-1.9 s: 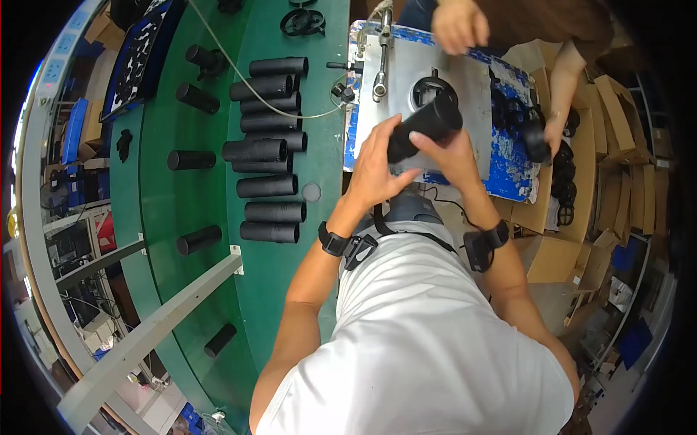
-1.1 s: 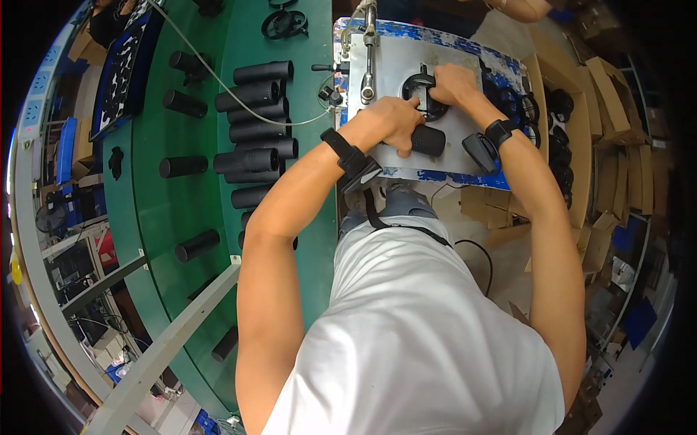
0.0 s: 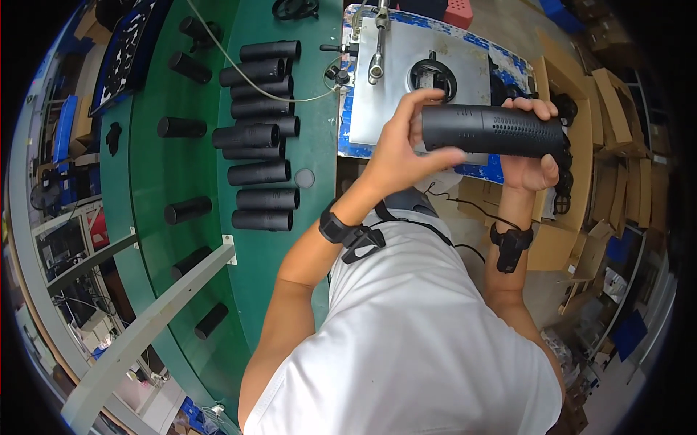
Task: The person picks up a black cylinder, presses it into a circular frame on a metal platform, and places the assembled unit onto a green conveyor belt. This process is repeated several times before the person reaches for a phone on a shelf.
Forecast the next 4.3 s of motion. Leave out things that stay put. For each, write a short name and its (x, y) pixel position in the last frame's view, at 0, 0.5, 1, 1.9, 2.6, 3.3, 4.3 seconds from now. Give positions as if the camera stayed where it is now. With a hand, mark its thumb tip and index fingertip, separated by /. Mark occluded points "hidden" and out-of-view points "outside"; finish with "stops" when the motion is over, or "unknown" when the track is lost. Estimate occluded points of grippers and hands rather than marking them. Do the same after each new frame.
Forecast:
black perforated cylinder: (492, 130) (471, 72) (445, 71) (448, 76) (447, 10) (180, 116) (184, 94)
black circular frame: (432, 80) (432, 80) (432, 80) (432, 80) (392, 34) (196, 124) (194, 102)
black perforated cylinder: (188, 209) (188, 209) (188, 209) (188, 209) (188, 209) (188, 209) (150, 174)
black perforated cylinder: (190, 67) (190, 67) (190, 67) (190, 67) (190, 67) (190, 67) (193, 51)
left hand: (463, 157)/(444, 101) (412, 122)/(414, 124) (390, 129)/(394, 123) (336, 50)/(332, 48) (351, 67)/(319, 19) (188, 104)/(168, 117) (198, 160)/(194, 152)
right hand: (553, 168)/(551, 107) (481, 67)/(489, 48) (435, 63)/(453, 51) (437, 77)/(445, 57) (477, 1)/outside (414, 122)/(411, 106) (202, 49)/(176, 54)

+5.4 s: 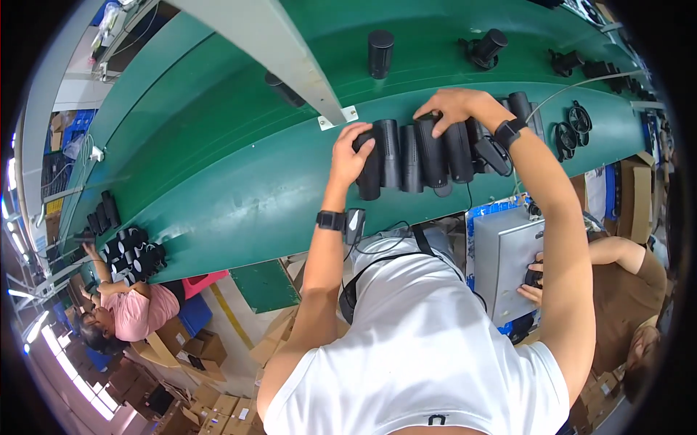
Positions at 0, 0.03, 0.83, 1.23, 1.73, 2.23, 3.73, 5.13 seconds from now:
black perforated cylinder: (458, 150) (459, 148) (453, 133) stops
black perforated cylinder: (432, 151) (431, 150) (422, 141) stops
black perforated cylinder: (380, 54) (380, 54) (380, 54) (380, 54) (380, 54) (380, 54) (567, 295) (559, 286)
left hand: (373, 146)/(371, 130) (370, 141)/(366, 127) (421, 168)/(427, 153) (486, 237)/(491, 237) (524, 269)/(535, 266) (518, 271)/(522, 263) (545, 275)/(538, 271) (512, 259)/(513, 258)
right hand: (440, 139)/(423, 120) (437, 132)/(422, 113) (468, 177)/(473, 171) (462, 298)/(462, 294) (519, 286)/(512, 290) (535, 273)/(538, 273) (571, 310)/(574, 273) (552, 270)/(560, 281)

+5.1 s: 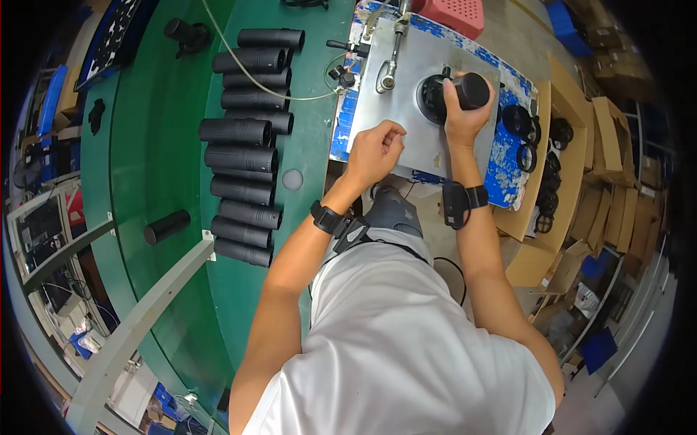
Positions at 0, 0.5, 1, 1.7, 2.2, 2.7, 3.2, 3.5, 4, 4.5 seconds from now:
black perforated cylinder: (461, 94) (460, 92) (494, 91) (139, 160) (195, 146) stops
black circular frame: (438, 99) (438, 99) (462, 89) (154, 161) (210, 145) stops
black circular frame: hidden hidden hidden (516, 127) (487, 112) (491, 158) (466, 146) (453, 134) (442, 95) (434, 96)
left hand: (399, 136)/(402, 132) (348, 44)/(340, 39) (320, 53)/(306, 37) (154, 140)/(136, 153) (160, 121)/(130, 117) (482, 135)/(459, 111) (449, 128)/(438, 130) (438, 118)/(429, 120) (433, 98)/(429, 73) (419, 84)/(423, 67)
right hand: (443, 83)/(467, 74) (445, 80)/(469, 80) (506, 71)/(514, 61) (445, 145)/(446, 129) (478, 133)/(485, 123) (489, 173)/(501, 158) (459, 142)/(457, 129) (449, 132)/(449, 117) (442, 101)/(451, 80) (427, 119)/(454, 78)

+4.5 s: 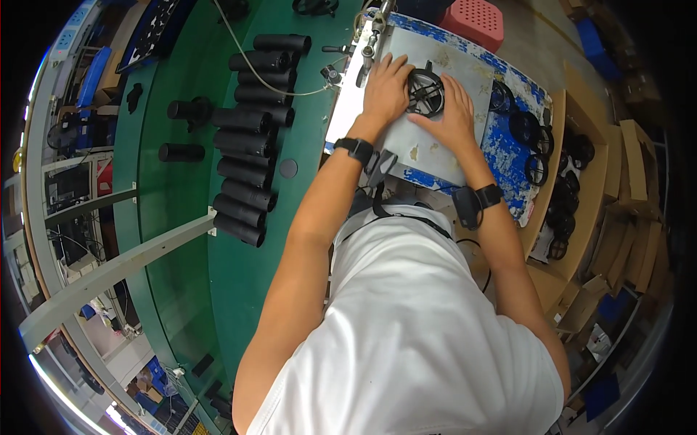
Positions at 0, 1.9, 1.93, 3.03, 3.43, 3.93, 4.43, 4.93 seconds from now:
black perforated cylinder: (181, 152) (181, 152) (181, 152) (351, 144) (424, 113) (457, 82) (425, 67) (414, 73)
left hand: (409, 82)/(413, 66) (423, 117)/(417, 104) (424, 117)/(421, 104) (371, 116)/(359, 62) (370, 107)/(407, 136) (407, 131)/(401, 102) (395, 134)/(400, 125) (399, 137)/(403, 131)
right hand: (416, 115)/(443, 75) (439, 93)/(458, 88) (438, 95)/(462, 91) (374, 131)/(339, 117) (500, 111)/(464, 58) (496, 76)/(504, 62) (417, 76)/(434, 51) (421, 94)/(416, 68)

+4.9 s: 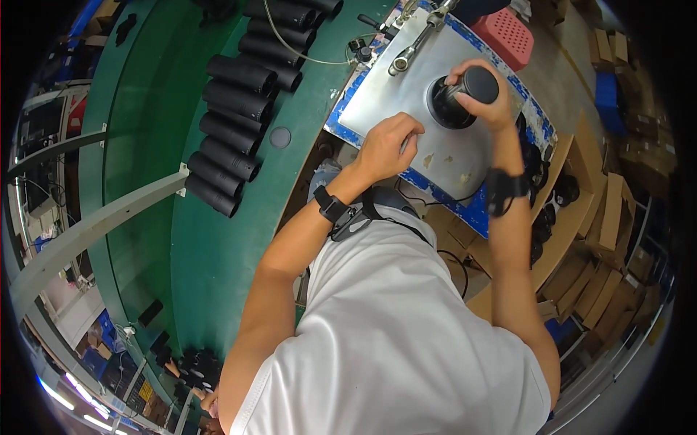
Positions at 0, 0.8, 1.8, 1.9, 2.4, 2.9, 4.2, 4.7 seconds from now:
black perforated cylinder: (468, 91) (471, 88) (608, 137) (644, 157) outside outside (142, 110) (163, 82)
black circular frame: (451, 103) (451, 103) (547, 97) (539, 101) (457, 179) (438, 223) (157, 108) (179, 86)
black circular frame: hidden hidden hidden hidden hidden hidden (507, 142) (521, 163)
left hand: (413, 139)/(419, 134) (401, 89)/(408, 87) outside (420, 24)/outside (432, 169)/(457, 45) (400, 187)/(420, 67) (145, 99)/(129, 115) (361, 71)/(355, 47)
right hand: (455, 106)/(457, 77) (462, 94)/(472, 80) (604, 164)/(608, 107) (627, 117)/(601, 54) (574, 178)/(595, 88) (544, 217)/(611, 131) (495, 150)/(498, 155) (540, 173)/(538, 171)

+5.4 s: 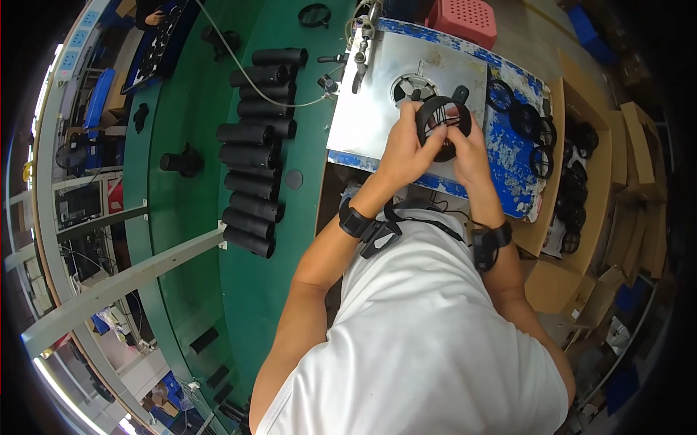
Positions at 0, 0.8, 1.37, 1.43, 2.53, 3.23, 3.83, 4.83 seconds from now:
black circular frame: (443, 127) (421, 97) (423, 97) (422, 98) (419, 100) (419, 98) (438, 85) (448, 81)
black perforated cylinder: (204, 340) (204, 340) (204, 340) (204, 340) (204, 340) (204, 340) (204, 340) (192, 320)
left hand: (436, 124)/(423, 115) (411, 90)/(411, 67) (408, 93)/(407, 71) (406, 94)/(407, 72) (320, 34)/(320, 40) (415, 124)/(408, 110) (426, 123)/(418, 102) (200, 313)/(191, 315)
right hand: (444, 129)/(445, 116) (430, 96)/(433, 75) (419, 107)/(444, 74) (421, 115)/(439, 75) (423, 124)/(431, 73) (427, 93)/(440, 85) (432, 85)/(453, 84) (491, 102)/(491, 109)

